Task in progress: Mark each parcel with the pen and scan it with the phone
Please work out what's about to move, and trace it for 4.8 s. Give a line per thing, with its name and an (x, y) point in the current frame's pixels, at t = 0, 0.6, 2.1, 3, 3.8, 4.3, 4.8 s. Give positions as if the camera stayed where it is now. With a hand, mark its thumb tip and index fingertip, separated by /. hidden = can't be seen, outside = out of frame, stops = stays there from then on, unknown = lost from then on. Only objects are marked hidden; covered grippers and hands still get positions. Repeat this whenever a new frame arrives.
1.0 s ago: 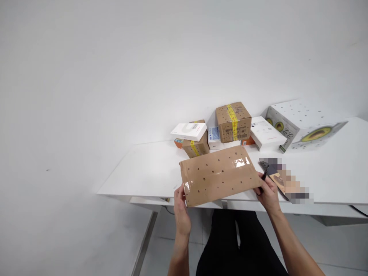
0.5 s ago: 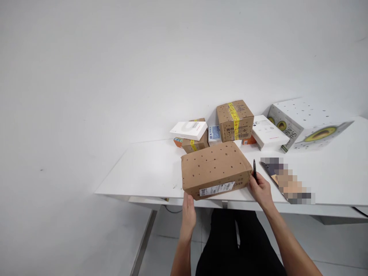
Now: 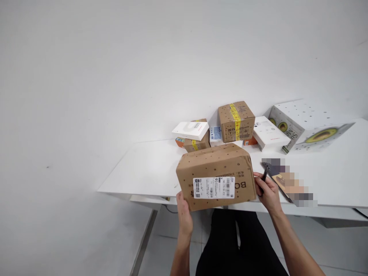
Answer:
brown BOPP cardboard box: (216, 177) (216, 171) (221, 157) (218, 166) (223, 176) (222, 172) (221, 173)
black pen: (265, 174) (261, 172) hidden (242, 231) (275, 167) (256, 160) (254, 160)
left hand: (182, 199)/(186, 188) (183, 196)/(189, 187) (216, 184)/(205, 170) (213, 185)/(213, 175) (222, 180)/(223, 179) (227, 177)/(229, 174) (227, 177)/(228, 175)

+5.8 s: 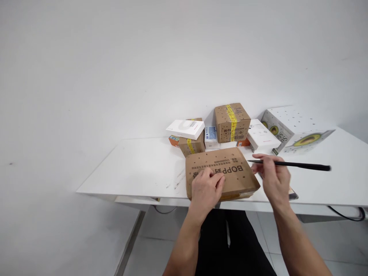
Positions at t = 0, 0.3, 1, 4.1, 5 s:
brown BOPP cardboard box: (221, 173) (217, 174) (216, 173) (178, 182) (133, 161)
black pen: (289, 165) (251, 167) hidden (243, 175) (243, 175)
smartphone with picture case: (291, 192) (291, 192) (272, 176) (275, 179) (278, 183)
left hand: (221, 177)/(223, 175) (216, 176)/(218, 175) (216, 176)/(218, 174) (182, 197)/(178, 182) (137, 166)/(129, 159)
right hand: (266, 157)/(259, 160) (251, 174)/(253, 176) (263, 177)/(273, 173) (268, 182)/(273, 174) (222, 190)/(218, 186)

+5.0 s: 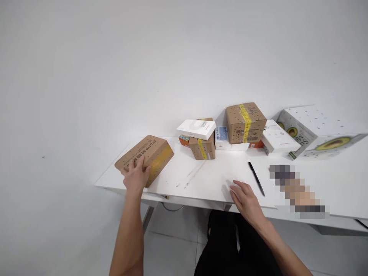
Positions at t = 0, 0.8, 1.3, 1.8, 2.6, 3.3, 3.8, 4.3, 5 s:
brown BOPP cardboard box: (145, 159) (163, 145) stops
small orange and green box: (184, 140) (184, 140) (184, 140) (184, 140) (185, 141) (215, 180) (232, 177) (233, 173) (233, 173)
left hand: (149, 165)/(142, 157) (172, 148)/(167, 140) (194, 154)/(195, 144) (199, 155)/(200, 143) (193, 147)/(191, 139) (218, 194)/(211, 181) (217, 182)/(216, 176) (218, 184)/(215, 175) (217, 187)/(214, 173)
right hand: (233, 193)/(229, 189) (229, 190)/(226, 186) (229, 189)/(226, 186) (228, 189)/(225, 186) (229, 189)/(225, 186) (233, 187)/(229, 183) (232, 184)/(232, 174) (237, 186)/(236, 174) (240, 187)/(235, 174)

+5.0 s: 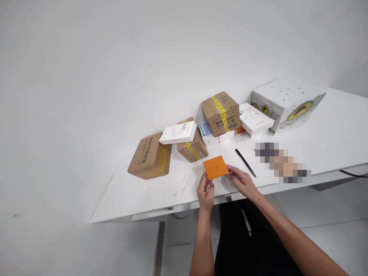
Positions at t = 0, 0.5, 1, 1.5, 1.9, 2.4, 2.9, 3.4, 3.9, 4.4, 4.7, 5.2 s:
black pen: (246, 163) (246, 163) (246, 163) (246, 163) (246, 163) (246, 163) (246, 163) (244, 160) (249, 150) (239, 159) (237, 159) (235, 158)
small orange and green box: (216, 168) (218, 170) (219, 175) (217, 172) (217, 170) (217, 170) (219, 174) (219, 175) (219, 174) (216, 174) stops
left hand: (212, 183)/(206, 171) (209, 183)/(208, 174) (205, 181)/(208, 175) (211, 184)/(207, 174) (211, 183)/(211, 180) (210, 182)/(209, 172) (209, 184)/(210, 178) (213, 185)/(210, 176) (214, 183)/(215, 175) stops
right hand: (232, 176)/(224, 166) (234, 173)/(227, 169) (233, 171)/(227, 170) (234, 173)/(226, 169) (234, 171)/(230, 170) (233, 170)/(226, 167) (235, 169)/(229, 173) (242, 164)/(245, 160) (241, 159)/(245, 162) (226, 162)/(226, 164) stops

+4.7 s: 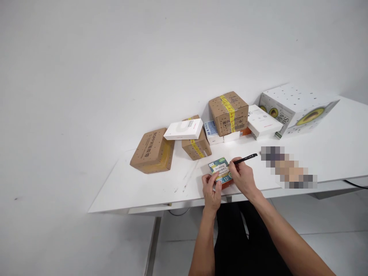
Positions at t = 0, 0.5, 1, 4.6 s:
black pen: (242, 159) (240, 159) (253, 153) (244, 165)
smartphone with picture case: (286, 167) (286, 167) (286, 167) (245, 188)
left hand: (218, 181)/(218, 173) (218, 182)/(218, 173) (218, 182)/(217, 172) (219, 182)/(204, 168)
right hand: (231, 163)/(229, 164) (229, 162)/(229, 165) (242, 159)/(242, 163) (248, 176)/(230, 175)

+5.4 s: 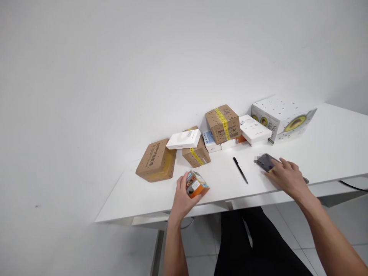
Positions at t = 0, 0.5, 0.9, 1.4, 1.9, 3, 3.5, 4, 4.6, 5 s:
black pen: (240, 170) (240, 170) (240, 170) (240, 170) (240, 170) (240, 170) (240, 170) (240, 169) (246, 161) (249, 176)
smartphone with picture case: (275, 167) (281, 172) stops
small orange and green box: (197, 185) (180, 169) (177, 154) (180, 155) stops
flat white box: (184, 140) (184, 140) (184, 140) (184, 139) (189, 174) (212, 189) (214, 181) (215, 182) (219, 179) (220, 179)
left hand: (199, 194)/(188, 172) (179, 179)/(181, 169) (181, 160)/(178, 154) (174, 141)/(179, 145) (177, 169)/(178, 166) (194, 181)/(192, 179) (200, 187)/(193, 182) (198, 186)/(196, 183) (198, 179)/(200, 183) (200, 177)/(201, 187)
right hand: (266, 170)/(269, 161) (220, 193)/(215, 190) (218, 188)/(216, 190) (219, 187)/(217, 191) (224, 180)/(222, 183) (229, 203)/(231, 201) (235, 182)/(234, 178) (237, 178)/(237, 178) (246, 168)/(248, 174) (241, 166)/(238, 166)

